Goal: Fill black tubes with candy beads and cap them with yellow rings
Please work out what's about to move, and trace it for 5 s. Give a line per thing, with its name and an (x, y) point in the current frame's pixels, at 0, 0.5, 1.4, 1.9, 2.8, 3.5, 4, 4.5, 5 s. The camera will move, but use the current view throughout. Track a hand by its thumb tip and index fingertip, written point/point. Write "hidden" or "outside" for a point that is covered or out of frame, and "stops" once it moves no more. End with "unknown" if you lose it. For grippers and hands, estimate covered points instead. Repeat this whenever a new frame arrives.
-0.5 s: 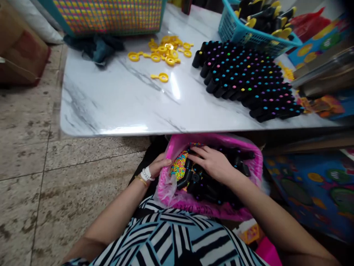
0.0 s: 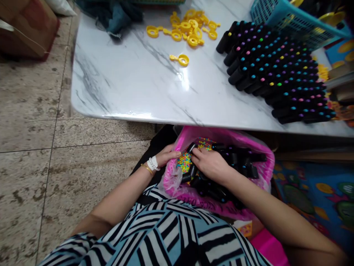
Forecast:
pink basket with plastic liner: (218, 171) (216, 172) (216, 173) (213, 175) (211, 174) (218, 174) (219, 173) (214, 173) (211, 171)
black tube with blue bead: hidden (216, 156) (215, 159) (249, 138) (274, 107) (274, 107) (274, 107) (274, 107) hidden
black tube with blue bead: hidden hidden hidden hidden hidden hidden hidden (219, 150) (263, 104)
left hand: (180, 154)/(186, 152) (178, 154)/(184, 151) (179, 153)/(183, 152) (177, 151)/(183, 148) (177, 149)/(181, 146) (178, 155)/(186, 147) (179, 155)/(185, 150) (177, 153)/(186, 146) (173, 150)/(180, 144)
right hand: (197, 161)/(196, 160) (214, 161)/(214, 151) (214, 166)/(215, 154) (246, 143)/(253, 134) (275, 119)/(269, 116) (203, 154)/(194, 148) (184, 167)/(180, 165) (216, 155)/(217, 144) (256, 116)/(251, 112)

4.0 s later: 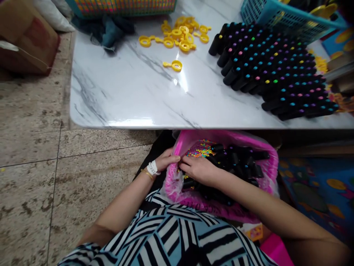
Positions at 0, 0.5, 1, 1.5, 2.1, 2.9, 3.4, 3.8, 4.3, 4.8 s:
pink basket with plastic liner: (221, 174) (216, 175) (214, 173) (216, 176) (221, 175) (221, 174) (222, 174) (218, 173) stops
black tube with blue bead: hidden (219, 152) (260, 102) (268, 96) stops
left hand: (179, 158)/(185, 153) (178, 157)/(186, 149) (173, 154)/(180, 147) (177, 154)/(185, 149) (178, 158)/(186, 151) (179, 159)/(187, 152) (179, 158)/(186, 154) (178, 158)/(187, 151) stops
right hand: (186, 170)/(181, 169) (216, 157)/(216, 146) (255, 115)/(249, 111) (232, 132)/(224, 125) (209, 160)/(209, 160) (198, 157)/(191, 152) (193, 163)/(186, 157) (214, 163)/(211, 154) (220, 160)/(211, 153) (214, 167)/(214, 156)

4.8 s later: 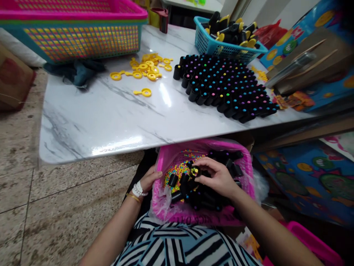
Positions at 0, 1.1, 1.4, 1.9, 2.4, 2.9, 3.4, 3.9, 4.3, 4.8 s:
black tube with yellow bead: (195, 171) (215, 105) stops
black tube with blue bead: hidden hidden hidden hidden (192, 169) (196, 169) (199, 169) (223, 123) (221, 112) (221, 112)
right hand: (195, 178)/(194, 167) (213, 125)/(215, 135) (191, 170)/(194, 166) (187, 179)/(183, 177) (196, 171)/(189, 165) (192, 178)/(192, 179) (202, 173)/(199, 165) (222, 127)/(228, 122) (217, 127)/(220, 133) (197, 172)/(196, 165)

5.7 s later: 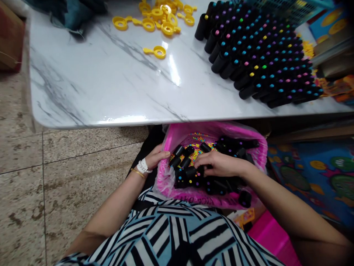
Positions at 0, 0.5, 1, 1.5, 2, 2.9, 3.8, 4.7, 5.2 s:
black tube with pink bead: hidden hidden (202, 167) (221, 158) (255, 106) (258, 98) stops
right hand: (204, 174)/(195, 173) (203, 155)/(196, 154) (203, 167)/(198, 164) (219, 164)/(218, 152) (255, 111)/(260, 108) (207, 150)/(211, 149) (195, 159)/(191, 151) (202, 160)/(192, 155) (203, 161)/(200, 159)

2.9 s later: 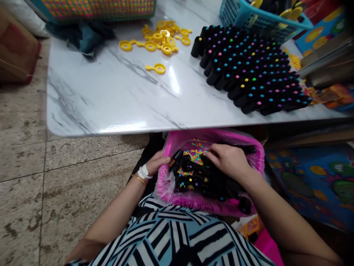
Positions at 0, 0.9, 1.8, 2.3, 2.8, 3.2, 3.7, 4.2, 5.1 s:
pink basket with plastic liner: (210, 171) (210, 172) (209, 172) (209, 172) (208, 172) (207, 172) (208, 173) (210, 177) (201, 176)
black tube with blue bead: hidden hidden hidden hidden (192, 154) (202, 151) (205, 153) (185, 158) (228, 102)
right hand: (205, 156)/(210, 154) (194, 165)/(190, 158) (201, 166)/(192, 161) (202, 167)/(200, 164) (192, 158)/(190, 151) (203, 156)/(203, 148) (206, 158)/(205, 151) (189, 157)/(191, 154) (224, 109)/(227, 114)

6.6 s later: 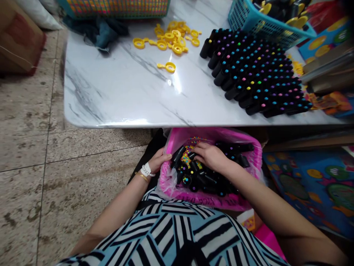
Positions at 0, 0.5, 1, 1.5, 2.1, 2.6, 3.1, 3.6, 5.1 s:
pink basket with plastic liner: (210, 168) (211, 169) (210, 169) (210, 169) (211, 169) (210, 169) (209, 170) (209, 170) (202, 168)
black tube with purple bead: hidden hidden (204, 153) (205, 154) (203, 153) (200, 152) (211, 146) (217, 142) (220, 96)
left hand: (171, 156)/(176, 151) (171, 157)/(177, 150) (171, 157)/(177, 149) (171, 157)/(177, 149) (171, 157)/(177, 149) (171, 158)/(177, 149) (170, 157)/(176, 148) (171, 156)/(177, 148) (164, 154)/(170, 148)
right hand: (195, 156)/(191, 152) (191, 162)/(185, 157) (207, 157)/(201, 151) (206, 157)/(202, 152) (199, 156)/(195, 155) (201, 158)/(200, 150) (219, 149)/(214, 142) (223, 148)/(219, 139) (221, 103)/(223, 109)

